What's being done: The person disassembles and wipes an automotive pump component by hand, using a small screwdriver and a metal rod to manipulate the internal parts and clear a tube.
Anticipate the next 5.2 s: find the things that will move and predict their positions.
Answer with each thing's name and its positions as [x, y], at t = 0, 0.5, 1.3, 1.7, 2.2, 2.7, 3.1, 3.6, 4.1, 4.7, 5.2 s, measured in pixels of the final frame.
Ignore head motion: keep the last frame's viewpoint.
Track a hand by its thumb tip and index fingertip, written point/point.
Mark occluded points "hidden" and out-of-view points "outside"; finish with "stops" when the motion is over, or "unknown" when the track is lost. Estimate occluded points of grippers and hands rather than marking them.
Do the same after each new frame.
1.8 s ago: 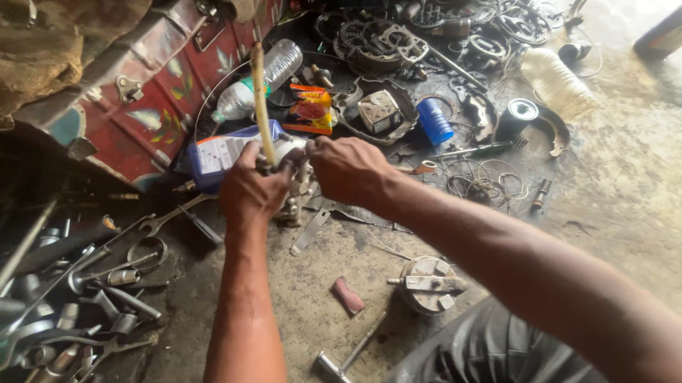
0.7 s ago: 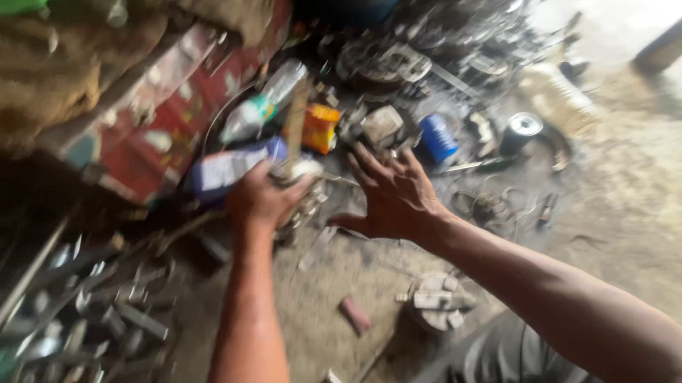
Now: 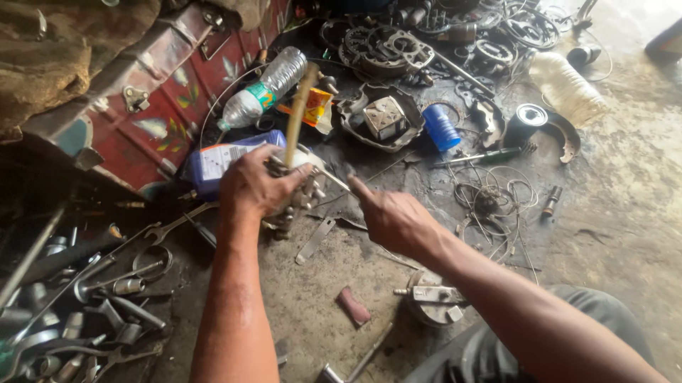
metal pump with yellowish tubes: [294, 186] [319, 197] [319, 190] [327, 196] [309, 186] [298, 194] [302, 195] [308, 199] [313, 190] [318, 184] [331, 189]
long metal wrench: [338, 181] [359, 203] [383, 208] [378, 218] [377, 195] [345, 198] [341, 197] [345, 199] [348, 182] [331, 185] [341, 194]
blue oil bottle: [229, 161] [229, 161] [229, 161] [255, 127] [233, 123] [233, 149] [232, 176] stops
left hand: [311, 173]/[287, 165] [340, 185]/[320, 171] [344, 183]/[312, 155] [343, 191]/[324, 168] [332, 175]/[304, 146] [318, 186]/[294, 156] [318, 194]/[295, 159] [320, 204]/[299, 163] [324, 207]/[302, 163] [326, 204]/[305, 162] [322, 197]/[313, 174]
right hand: [366, 201]/[353, 176] [381, 219]/[372, 220] [375, 207]/[404, 144] [366, 175]/[403, 124] [358, 194]/[384, 147] [349, 211]/[365, 185] [357, 211]/[353, 206] [367, 207]/[366, 208] [377, 178]/[380, 176] [361, 187]/[369, 182] [372, 209]/[382, 209]

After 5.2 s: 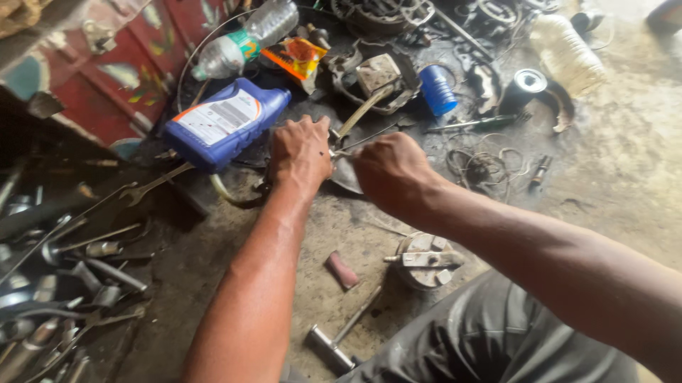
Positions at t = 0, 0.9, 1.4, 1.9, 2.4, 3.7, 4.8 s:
metal pump with yellowish tubes: [332, 149] [315, 151] [317, 143] [311, 145] [299, 148] [289, 155] [292, 158]
long metal wrench: [344, 154] [337, 154] [370, 160] [362, 168] [337, 158] [328, 154] [321, 177]
blue oil bottle: [224, 123] [224, 123] [224, 123] [305, 71] [229, 80] [245, 101] [245, 101]
left hand: [322, 157]/[314, 131] [324, 168]/[293, 113] [325, 166]/[294, 113] [302, 156]/[285, 117] [304, 165]/[279, 127] [295, 170]/[270, 124] [296, 182]/[276, 142]
right hand: [376, 172]/[386, 172] [364, 179]/[340, 136] [365, 241]/[401, 203] [358, 137]/[399, 133] [346, 179]/[370, 186] [344, 158]/[344, 165] [334, 199]/[323, 171]

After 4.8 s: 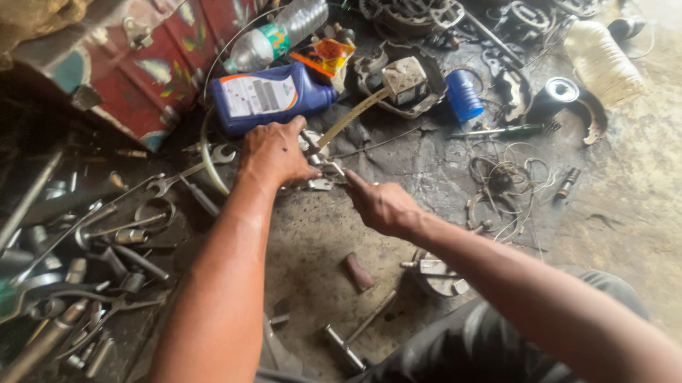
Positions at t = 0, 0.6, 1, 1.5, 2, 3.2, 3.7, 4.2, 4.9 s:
metal pump with yellowish tubes: [313, 152] [314, 157] [316, 155] [313, 149] [318, 155] [316, 159] [320, 165] [324, 169] [313, 153]
long metal wrench: [341, 172] [351, 174] [363, 199] [350, 162] [341, 175] [341, 176] [352, 218] [352, 234] [343, 159]
left hand: [317, 176]/[298, 135] [317, 177]/[298, 129] [312, 171]/[299, 132] [318, 171]/[297, 122] [321, 175]/[305, 133] [312, 180]/[302, 136] [314, 182]/[306, 137] [307, 189]/[308, 157] [309, 171]/[294, 131]
right hand: [353, 195]/[344, 166] [345, 186]/[352, 194] [335, 186]/[349, 195] [368, 196]/[357, 156] [347, 197]/[358, 215] [342, 191]/[349, 204] [333, 194]/[345, 210] [333, 206]/[327, 193] [349, 184]/[344, 160]

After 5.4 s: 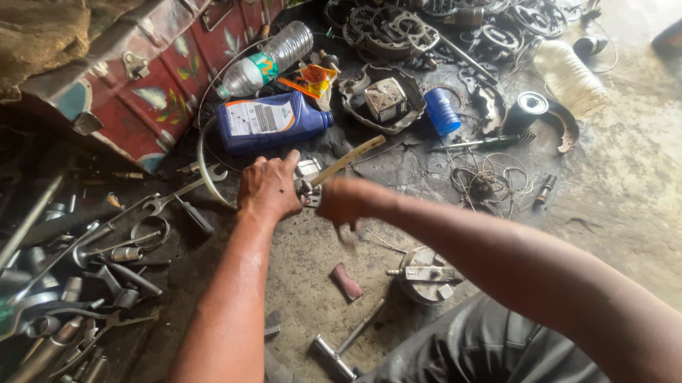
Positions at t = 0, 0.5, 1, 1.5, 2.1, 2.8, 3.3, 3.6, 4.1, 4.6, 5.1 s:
metal pump with yellowish tubes: [306, 181] [303, 179] [305, 178] [312, 179] [316, 177] [312, 174] [316, 178] [314, 179] [315, 179] [319, 176] [306, 168]
long metal wrench: [341, 230] [325, 194] [328, 198] [336, 192] [335, 197] [345, 191] [351, 212] [332, 199] [341, 192] [339, 191] [340, 183]
left hand: [295, 193]/[293, 165] [300, 194]/[291, 156] [299, 197]/[292, 162] [299, 201]/[295, 163] [302, 195]/[299, 162] [300, 192]/[296, 158] [301, 202]/[301, 159] [300, 202]/[298, 160] [313, 190]/[302, 149] [313, 190]/[304, 152] [302, 189]/[293, 139]
right hand: [325, 208]/[335, 217] [342, 219]/[329, 183] [334, 210]/[343, 221] [337, 199]/[353, 215] [334, 209]/[335, 210] [355, 207]/[340, 194] [331, 203]/[340, 215] [336, 219]/[349, 231] [364, 225]/[350, 187] [343, 207]/[347, 214] [352, 217]/[345, 181]

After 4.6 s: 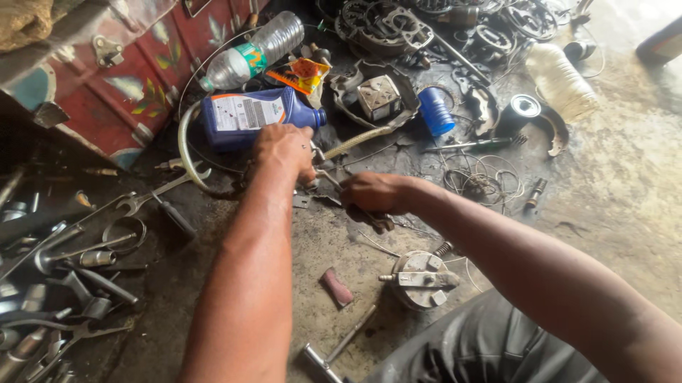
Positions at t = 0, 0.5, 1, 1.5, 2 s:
metal pump with yellowish tubes: [315, 167] [302, 158] [305, 165] [308, 169] [307, 163]
long metal wrench: [336, 184] [338, 176] [342, 183] [340, 206] [339, 190]
left hand: [309, 182]/[301, 141] [297, 180]/[289, 127] [299, 186]/[292, 145] [292, 185]/[293, 149] [302, 181]/[292, 140]
right hand: [339, 202]/[344, 208] [348, 212]/[343, 174] [354, 205]/[353, 210] [320, 195]/[326, 203] [348, 206]/[341, 189]

